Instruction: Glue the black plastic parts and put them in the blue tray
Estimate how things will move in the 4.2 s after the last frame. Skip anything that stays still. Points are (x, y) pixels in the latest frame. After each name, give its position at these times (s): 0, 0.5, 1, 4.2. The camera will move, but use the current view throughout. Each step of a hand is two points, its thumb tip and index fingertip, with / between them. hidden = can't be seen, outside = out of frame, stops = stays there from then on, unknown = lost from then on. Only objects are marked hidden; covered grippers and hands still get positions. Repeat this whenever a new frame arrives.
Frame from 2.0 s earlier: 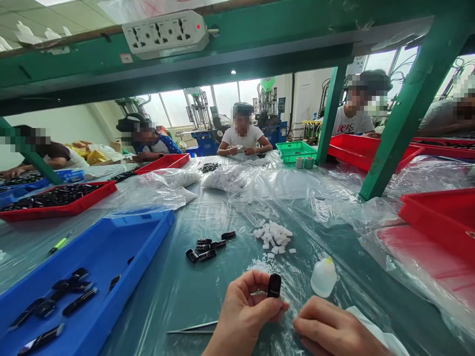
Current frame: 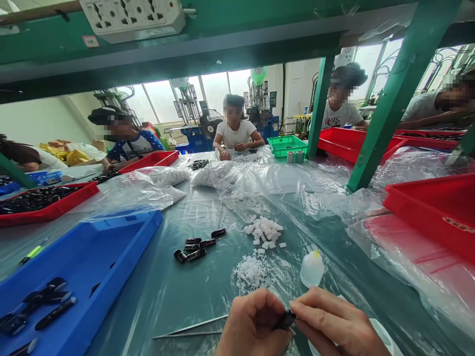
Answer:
black plastic part: (196, 255) (196, 255) (196, 255) (275, 327)
left hand: (300, 337)/(282, 323) (295, 340)/(279, 330) (303, 341)/(282, 316) (272, 341)/(281, 333)
right hand: (304, 320)/(285, 313) (299, 328)/(283, 313) (302, 326)/(285, 309) (289, 332)/(282, 328)

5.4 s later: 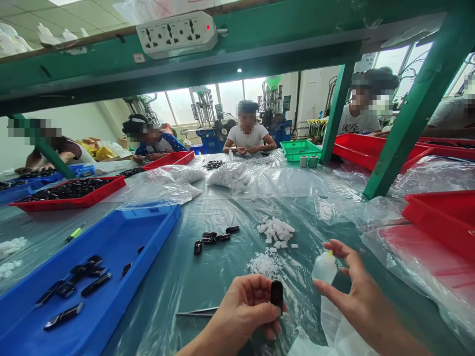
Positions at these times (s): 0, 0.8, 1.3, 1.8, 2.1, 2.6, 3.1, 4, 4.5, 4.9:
black plastic part: (277, 294) (289, 313) (289, 315) (293, 322) (295, 324) (296, 328) (296, 324) (293, 315) stops
white glue bottle with yellow nozzle: (324, 269) (319, 283) (320, 283) (321, 291) (322, 292) (324, 296) (323, 294) stops
left hand: (288, 311)/(282, 299) (300, 329)/(295, 319) (302, 330)/(295, 322) (303, 338)/(297, 330) (306, 338)/(300, 333) (307, 343)/(304, 337) (305, 338)/(304, 333) (301, 329)/(297, 318) (299, 334)/(299, 318) (300, 334)/(300, 321)
right hand: (319, 271)/(329, 242) (337, 276)/(308, 264) (342, 275)/(310, 263) (339, 272)/(309, 270) (341, 274)/(310, 272) (337, 274)/(309, 273) (338, 273)/(311, 271) (343, 271)/(310, 266) stops

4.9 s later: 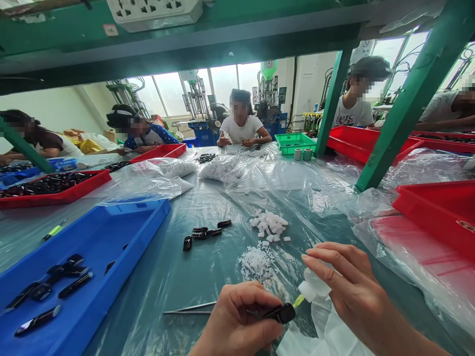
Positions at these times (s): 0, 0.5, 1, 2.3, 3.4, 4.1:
black plastic part: (284, 313) (284, 314) (275, 302) (264, 291) (286, 321) (283, 316)
white glue bottle with yellow nozzle: (315, 285) (315, 285) (311, 275) (310, 269) stops
left hand: (289, 331)/(289, 318) (289, 333)/(289, 318) (283, 313)/(279, 305) (277, 301)/(261, 291) (300, 336)/(281, 321) (294, 334)/(276, 315)
right hand: (334, 266)/(303, 262) (335, 266)/(303, 262) (333, 267)/(301, 255) (295, 314)/(290, 328) (300, 316)/(289, 316) (299, 322)/(280, 306)

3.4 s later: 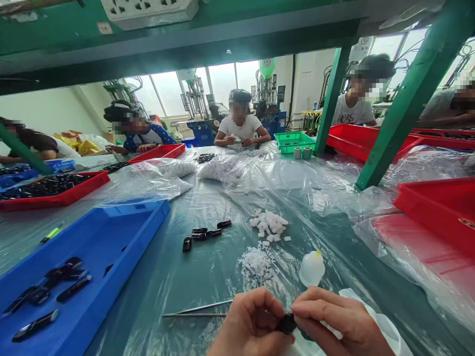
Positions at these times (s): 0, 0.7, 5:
black plastic part: (187, 244) (187, 244) (170, 262)
left hand: (302, 338)/(283, 323) (296, 336)/(277, 316) (183, 258)/(182, 250)
right hand: (302, 318)/(291, 318) (301, 324)/(282, 309) unknown

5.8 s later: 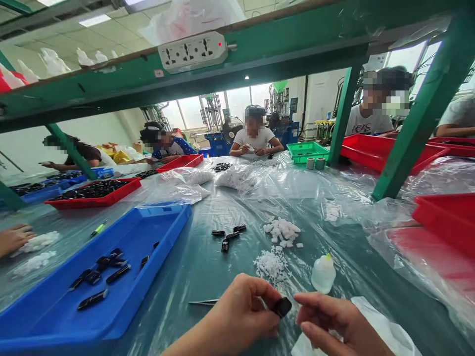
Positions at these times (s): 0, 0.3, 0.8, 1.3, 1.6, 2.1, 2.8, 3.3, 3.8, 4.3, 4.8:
black plastic part: (282, 308) (302, 323) (283, 300) (286, 301) (293, 312) (297, 317) (300, 325) (302, 329) (303, 329) (305, 331) (306, 332)
white glue bottle with yellow nozzle: (323, 274) (323, 274) (323, 274) (323, 276) (325, 279) (325, 284) (325, 295) (326, 297) stops
left hand: (282, 318)/(286, 313) (304, 341)/(306, 336) (296, 312)/(284, 302) (297, 316)/(288, 305) (303, 330)/(296, 316) (303, 337)/(301, 322) (308, 349)/(307, 334) (311, 349)/(313, 340) (311, 353)/(315, 343) outside/(320, 345) (314, 355)/(319, 342)
right hand: (303, 322)/(291, 304) (302, 308)/(302, 329) (321, 307)/(313, 309) (313, 281)/(308, 262) (338, 274)/(312, 258) (343, 270)/(312, 262) (339, 277)/(313, 271) (343, 280)/(316, 273) (347, 279)/(317, 273) (350, 281)/(319, 272) (350, 282)/(320, 273)

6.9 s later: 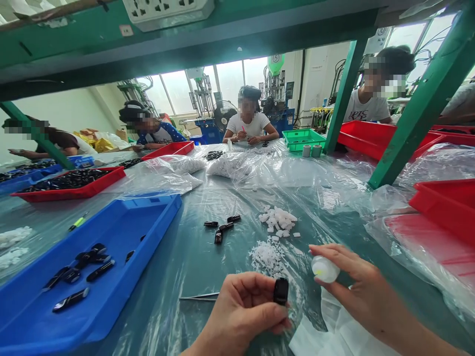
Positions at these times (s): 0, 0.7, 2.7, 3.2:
black plastic part: (281, 292) (263, 271) (275, 285) (288, 307)
left hand: (291, 309)/(284, 296) (272, 279)/(264, 276) (288, 296)/(277, 291) (301, 325)/(290, 315)
right hand: (322, 270)/(309, 252) (308, 283)/(304, 260) (300, 318)/(287, 317) (313, 307)/(303, 311)

